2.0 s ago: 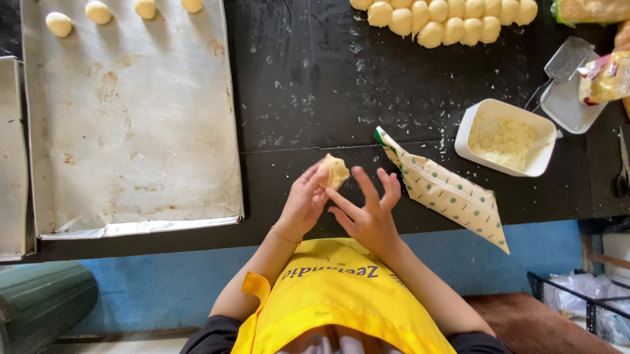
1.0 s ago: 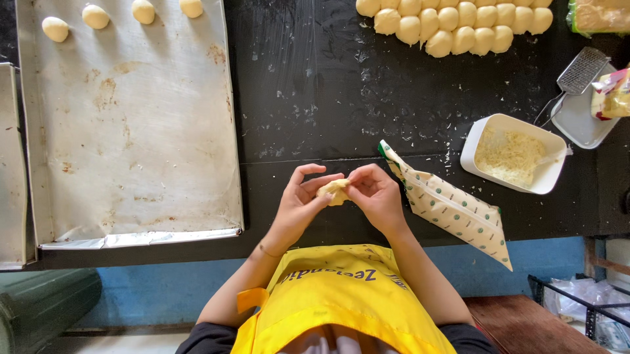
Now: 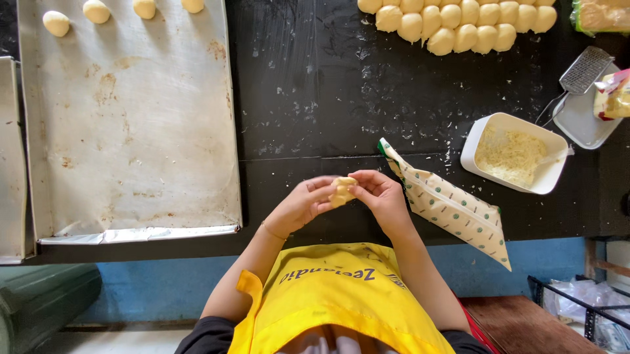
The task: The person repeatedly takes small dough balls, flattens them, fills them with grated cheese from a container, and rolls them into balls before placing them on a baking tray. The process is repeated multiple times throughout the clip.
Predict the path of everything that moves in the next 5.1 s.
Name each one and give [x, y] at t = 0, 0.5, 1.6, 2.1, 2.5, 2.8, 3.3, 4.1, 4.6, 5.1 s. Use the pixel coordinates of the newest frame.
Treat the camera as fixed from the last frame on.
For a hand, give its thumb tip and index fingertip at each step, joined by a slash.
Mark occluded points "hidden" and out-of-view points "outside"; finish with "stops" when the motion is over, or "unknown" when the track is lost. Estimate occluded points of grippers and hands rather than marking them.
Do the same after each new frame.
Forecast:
pale yellow dough ball: [342, 191] [332, 158] [356, 153] [333, 124] [356, 129] [405, 132] [515, 136] [512, 134] [516, 128] [518, 137]
left hand: [338, 187]/[344, 178] [319, 151]/[329, 145] [353, 161]/[355, 141] [322, 137]/[327, 115] [344, 139]/[345, 117] [391, 139]/[400, 118] [495, 143]/[508, 125] [508, 137]/[506, 120] [510, 128]/[515, 123] [516, 129]/[528, 125]
right hand: [348, 186]/[350, 173] [385, 175]/[393, 162] [379, 174]/[381, 171] [488, 148]/[497, 137] [492, 142]/[492, 140] [523, 140]/[530, 129] [527, 129]/[528, 130] [526, 134]/[527, 127] [530, 131]/[537, 127] [518, 153]/[527, 144]

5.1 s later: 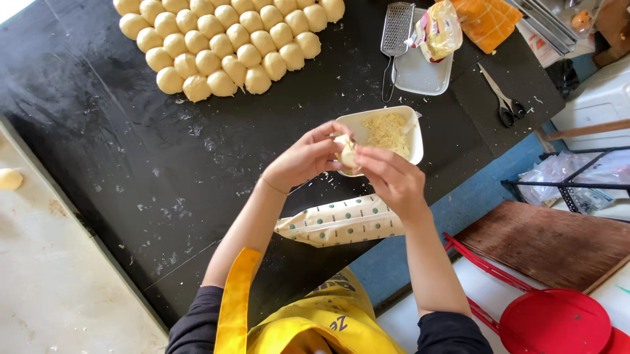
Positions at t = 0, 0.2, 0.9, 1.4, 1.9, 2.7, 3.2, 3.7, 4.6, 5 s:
pale yellow dough ball: [346, 152] [341, 182] [273, 266] outside outside [172, 322] [238, 310] [235, 352] [203, 333] [189, 341]
left hand: [343, 145]/[351, 134] [335, 183]/[341, 105] [236, 274]/[225, 214] [172, 338]/[152, 318] outside [156, 327]/[156, 315] [224, 310]/[227, 302] [234, 339]/[224, 309] [211, 329]/[208, 323] [199, 338]/[163, 285]
right hand: [355, 166]/[353, 159] [345, 196]/[345, 195] [279, 258]/[280, 266] outside outside [325, 239]/[327, 241] [357, 326]/[358, 319] outside [200, 339]/[193, 347] [195, 345]/outside

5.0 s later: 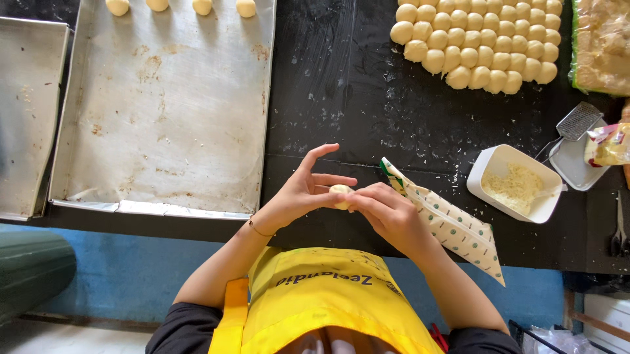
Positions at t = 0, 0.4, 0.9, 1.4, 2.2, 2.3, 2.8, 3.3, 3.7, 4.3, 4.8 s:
pale yellow dough ball: [341, 196] [339, 183] [334, 200] [336, 203] [331, 202] [326, 206] [261, 200] [179, 197] [152, 166] [136, 154] [137, 149]
left hand: [344, 201]/[339, 148] [341, 191]/[342, 171] [335, 204]/[335, 178] [324, 201]/[332, 190] [323, 207]/[327, 184] [318, 209]/[324, 188] [259, 201]/[265, 176] [183, 194]/[201, 174] [146, 168]/[165, 161] [135, 146]/[158, 138] [138, 148]/[162, 134]
right hand: [352, 200]/[344, 198] [350, 187]/[345, 187] [336, 203]/[342, 204] [348, 191]/[341, 196] [338, 203]/[333, 208] [331, 207]/[329, 212] [261, 210]/[259, 198] [181, 195]/[169, 190] [151, 159]/[135, 158] [131, 148]/[116, 142] [134, 145]/[122, 150]

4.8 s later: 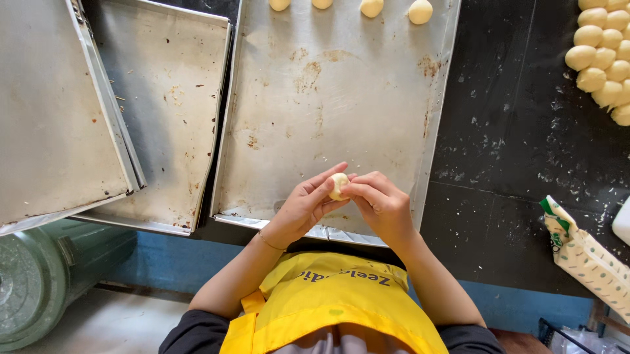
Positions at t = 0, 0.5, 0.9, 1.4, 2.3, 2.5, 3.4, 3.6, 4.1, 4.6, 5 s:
pale yellow dough ball: [339, 186] [334, 189] [333, 192] [342, 171] [413, 62] [411, 64] [413, 70] stops
pale yellow dough ball: [591, 80] [591, 80] [591, 80] [591, 80] [591, 80] [591, 80] [591, 80] [590, 78] outside [526, 246] [548, 253]
left hand: [332, 181]/[344, 162] [324, 174]/[340, 165] [330, 172]/[350, 177] [341, 164]/[335, 155] [295, 148]/[297, 137] [308, 155]/[301, 140] [285, 180]/[283, 170] [313, 197]/[307, 186] [410, 225]/[410, 213] [516, 249]/[515, 235] [503, 254]/[528, 236]
right hand: [347, 186]/[340, 193] [344, 185]/[335, 188] [344, 194]/[337, 196] [348, 171]/[343, 161] [417, 53]/[419, 31] [402, 70]/[407, 54] [556, 96]/[595, 81] [571, 81]/[609, 67] outside [507, 252]/[522, 236] [543, 228]/[556, 203]

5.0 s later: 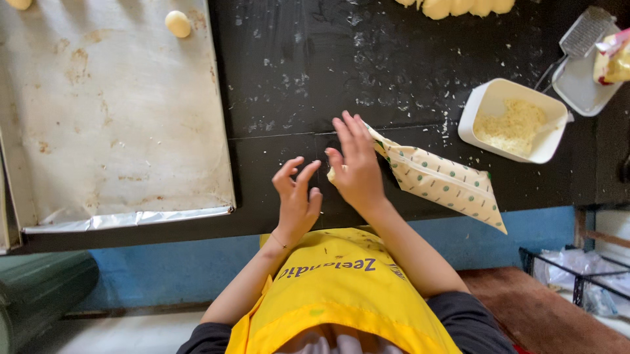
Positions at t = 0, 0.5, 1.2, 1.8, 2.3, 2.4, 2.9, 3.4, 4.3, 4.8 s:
pale yellow dough ball: [334, 175] [341, 175] [341, 181] [338, 173] [333, 165] [333, 161] [333, 145] [342, 136] [334, 127] [315, 104]
left hand: [313, 189]/[317, 162] [326, 176]/[325, 155] [332, 183]/[332, 176] [310, 172]/[320, 166] [318, 165]/[329, 148] [297, 160]/[328, 143] [320, 156]/[317, 126] [332, 146]/[338, 126] [321, 135]/[324, 116] [300, 114]/[302, 96]
right hand: [329, 150]/[335, 120] [351, 140]/[346, 142] [347, 180]/[342, 174] [344, 190]/[335, 181] [347, 161]/[349, 146] [352, 158]/[353, 146] [373, 154]/[377, 139] [369, 154]/[367, 149] [371, 157]/[372, 135] [476, 123]/[474, 117]

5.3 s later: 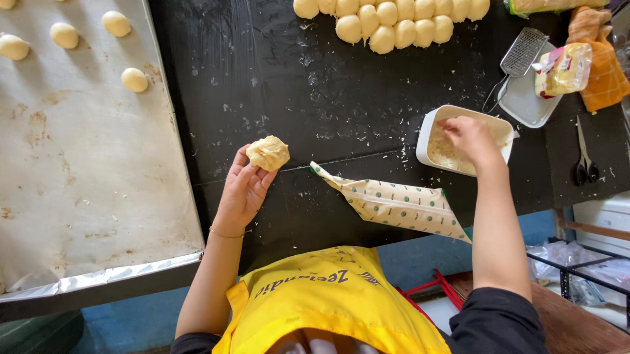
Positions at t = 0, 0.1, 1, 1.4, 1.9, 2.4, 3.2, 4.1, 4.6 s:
pale yellow dough ball: [268, 153] [270, 154] [359, 124] [438, 119] [479, 113] [478, 120] [463, 122] [429, 101] [231, 134]
left hand: [252, 163]/[251, 145] [254, 165]/[252, 145] [341, 133]/[344, 110] [421, 120]/[430, 103] [462, 116]/[470, 100] [466, 125]/[468, 109] [464, 126]/[468, 111] [429, 112]/[406, 77] [224, 130]/[216, 116]
right hand: [445, 134]/[443, 130] [444, 139]/[442, 136] [435, 138]/[436, 137] [476, 130]/[477, 117] [500, 118]/[491, 99] [497, 130]/[496, 115] [478, 129]/[471, 116] [439, 107]/[453, 99] [240, 135]/[237, 130]

